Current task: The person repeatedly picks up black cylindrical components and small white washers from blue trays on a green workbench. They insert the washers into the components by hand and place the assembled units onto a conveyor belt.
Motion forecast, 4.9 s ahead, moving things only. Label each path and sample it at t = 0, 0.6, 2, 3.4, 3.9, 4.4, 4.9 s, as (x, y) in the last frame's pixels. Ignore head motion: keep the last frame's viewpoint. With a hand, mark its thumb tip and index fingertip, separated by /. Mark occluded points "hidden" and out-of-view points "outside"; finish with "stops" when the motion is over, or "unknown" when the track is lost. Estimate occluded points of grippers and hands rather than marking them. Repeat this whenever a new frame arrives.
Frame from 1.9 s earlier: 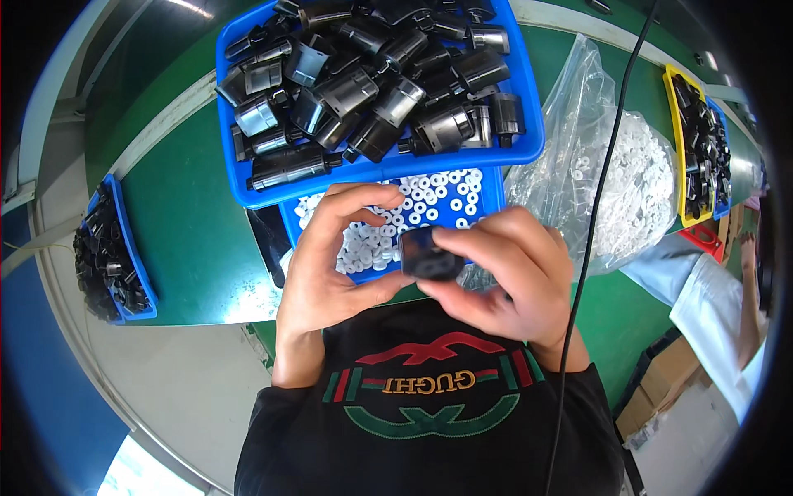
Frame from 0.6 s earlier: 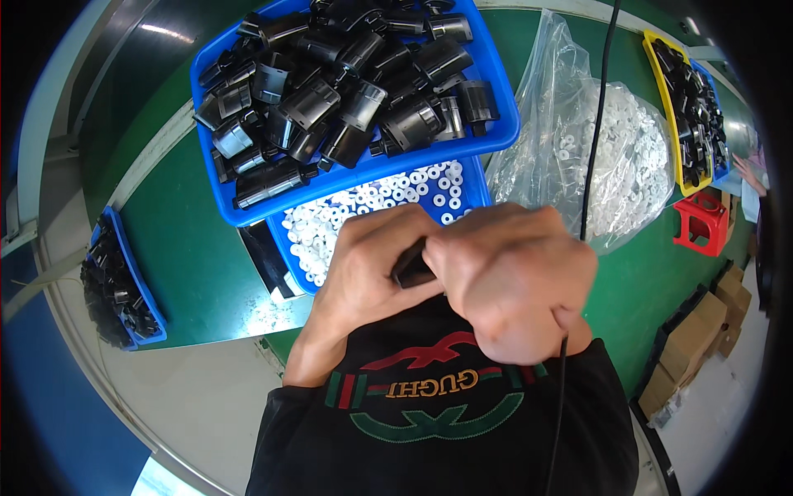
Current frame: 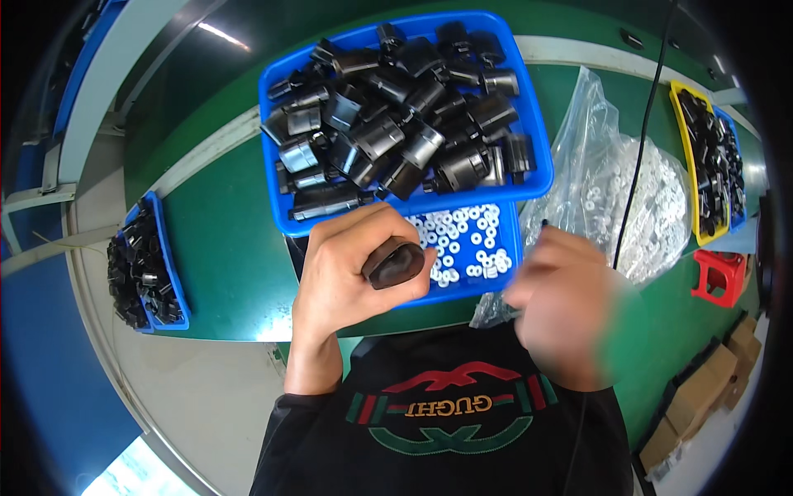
black rod tool: (544, 227) (521, 242) (520, 238) (531, 242) (528, 237) (502, 251) (484, 315)
black cylindrical component: (394, 264) (359, 8) outside stops
black cylindrical component: hidden hidden hidden (341, 114) (321, 245) (402, 252) (423, 273)
small white washer: hidden hidden hidden hidden hidden (452, 248) (419, 264)
left hand: (425, 259)/(407, 247) (373, 34)/(353, 10) (77, 59)/(115, 26) (356, 125)/(348, 80) (352, 237)/(308, 225) (416, 274)/(406, 226) (444, 286)/(416, 244)
right hand: (509, 294)/(522, 297) (438, 267)/(441, 249) (439, 257)/(441, 242) (446, 253)/(451, 247) (446, 250)/(442, 242) (457, 251)/(446, 234) (431, 299)/(431, 263)

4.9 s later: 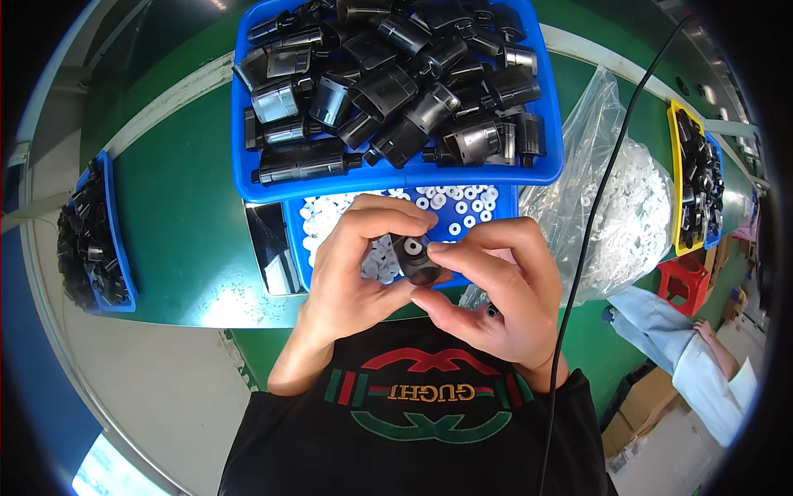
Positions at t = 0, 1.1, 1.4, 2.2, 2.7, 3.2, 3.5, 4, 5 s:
black rod tool: (492, 311) hidden hidden (519, 246) (512, 247) (508, 244) (490, 232) (487, 232) (501, 238)
black cylindrical component: (416, 258) (440, 285) (448, 279) (535, 22) (700, 166) outside outside outside outside
left hand: (433, 273)/(411, 223) (475, 286)/(449, 258) (479, 276)/(461, 249) (423, 192)/(383, 30) (446, 333)/(541, 66) outside outside (308, 5)/outside (257, 44)/(261, 29)
right hand: (423, 289)/(438, 247) (472, 362)/(531, 366) (475, 349)/(524, 352) (416, 252)/(422, 223) (418, 251)/(421, 238) (419, 253)/(428, 247) (406, 252)/(408, 233) (400, 251)/(412, 233) (409, 255)/(411, 228)

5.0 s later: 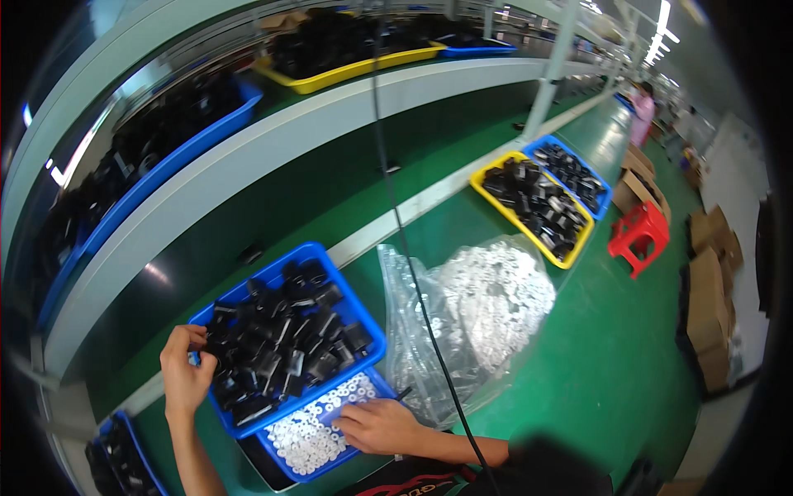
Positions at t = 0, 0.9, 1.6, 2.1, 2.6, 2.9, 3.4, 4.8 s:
black rod tool: (403, 394) (339, 412) (340, 412) (367, 412) (338, 402) (315, 393) (286, 424) (287, 435)
black cylindrical component: hidden (287, 404) (297, 420) (320, 416) (311, 431) (298, 418) (321, 428) (305, 438)
left hand: (202, 353)/(200, 345) (310, 413)/(284, 383) (328, 433)/(292, 400) (327, 441)/(284, 404) (346, 441)/(319, 398) (326, 410)/(316, 401) (346, 420)/(325, 409) (331, 432)/(318, 422)
right hand: (349, 437)/(338, 421) (319, 429)/(315, 409) (316, 438)/(297, 408) (336, 431)/(320, 406) (328, 443)/(304, 418) (345, 415)/(325, 415) (311, 456)/(343, 450) (319, 450)/(359, 441)

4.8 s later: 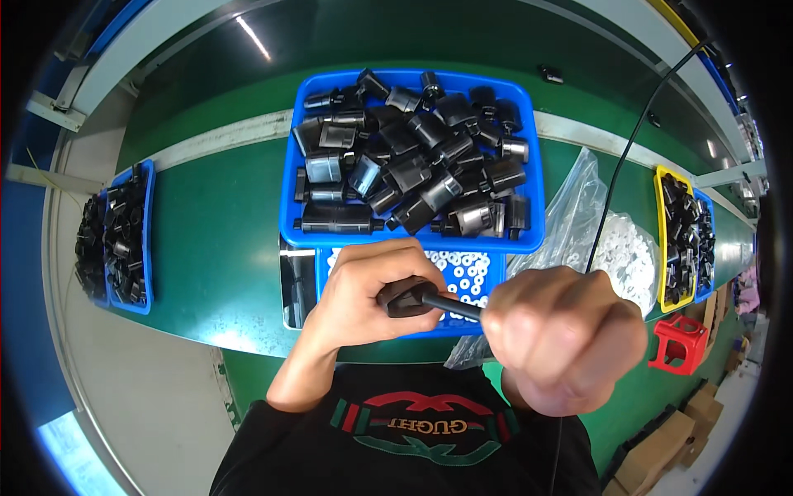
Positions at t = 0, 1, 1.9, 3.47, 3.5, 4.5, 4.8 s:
black rod tool: (456, 306) hidden (520, 326) (514, 313) (514, 313) (511, 320) (515, 315)
black cylindrical component: (406, 298) (384, 136) (499, 47) stops
black cylindrical component: hidden hidden hidden (336, 169) (357, 135) (441, 47) (453, 60)
left hand: (437, 305)/(436, 285) (374, 161)/(374, 127) (398, 97)/(451, 89) (348, 112)/(339, 139) (381, 65)/(341, 107) (435, 60)/(452, 45) (442, 42)/(426, 26)
right hand: (554, 376)/(565, 373) (473, 356)/(476, 360) (453, 308)/(458, 307) (440, 315)/(436, 301) (440, 316)/(438, 301) (438, 311)/(440, 297) (443, 304)/(445, 286)

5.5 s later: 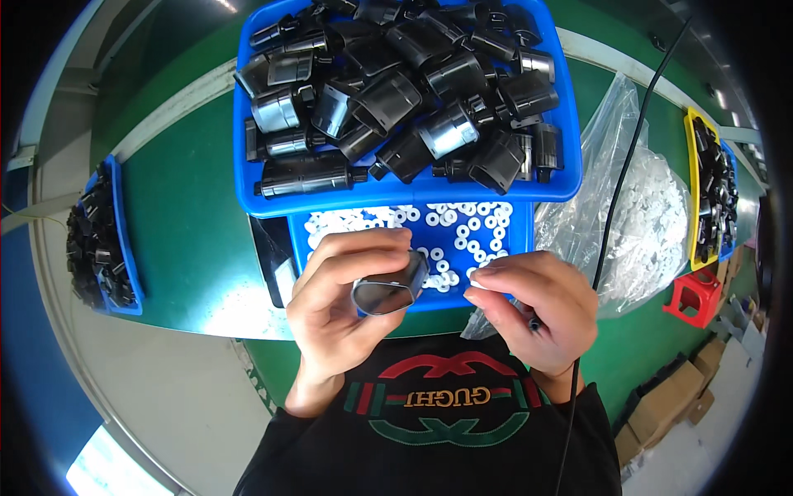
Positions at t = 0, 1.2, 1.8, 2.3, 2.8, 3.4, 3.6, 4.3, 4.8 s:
black rod tool: (534, 324) (516, 339) (515, 335) (533, 342) (498, 324) (572, 343) (568, 254) (531, 252) (521, 245)
black cylindrical component: (389, 285) (448, 292) (462, 309) (449, 303) (456, 312) (414, 299) (419, 262) outside outside
small white washer: (477, 280) hidden (457, 298) hidden hidden (405, 297) hidden hidden hidden
left hand: (411, 293)/(393, 253) (450, 328)/(425, 262) (451, 333)/(448, 223) (465, 309)/(447, 264) (482, 330)/(455, 270) (432, 296)/(413, 252) (359, 285)/(298, 188) outside (334, 9)/outside
right hand: (465, 291)/(480, 273) (431, 326)/(453, 257) (443, 330)/(451, 264) (635, 473)/(628, 460) (561, 452)/(563, 441) (592, 465)/(605, 448) (469, 302)/(471, 279) (451, 252)/(454, 238) (432, 258)/(445, 245)

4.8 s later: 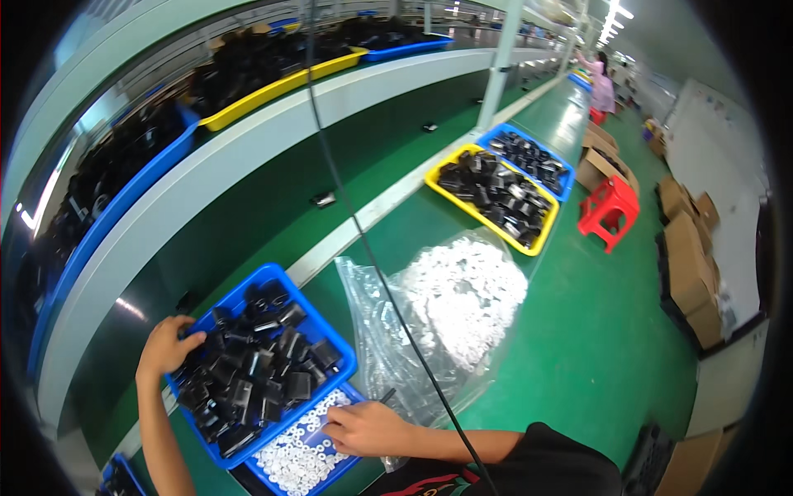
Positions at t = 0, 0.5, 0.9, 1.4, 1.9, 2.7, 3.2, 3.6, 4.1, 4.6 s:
black rod tool: (387, 397) (386, 396) (391, 393) (342, 439) (351, 432) (332, 451) (315, 449) (293, 458) (313, 440) (334, 420)
black cylindrical component: (188, 335) (185, 341) (209, 457) (277, 459) (299, 454) (311, 458) (308, 470) (319, 463) (319, 459) (282, 468)
left hand: (201, 339)/(190, 323) (189, 354)/(179, 323) (228, 467)/(203, 439) (292, 463)/(265, 438) (313, 460)/(294, 438) (333, 460)/(300, 443) (329, 451)/(297, 447) (337, 447)/(300, 448) (334, 445)/(305, 444) (304, 449)/(263, 447)
right hand: (341, 442)/(339, 431) (343, 435)/(338, 428) (341, 433)/(331, 421) (322, 434)/(312, 426) (331, 442)/(321, 430) (321, 472)/(290, 442) (345, 471)/(349, 461) (331, 492)/(329, 486) (324, 485)/(315, 478) (355, 459)/(344, 454)

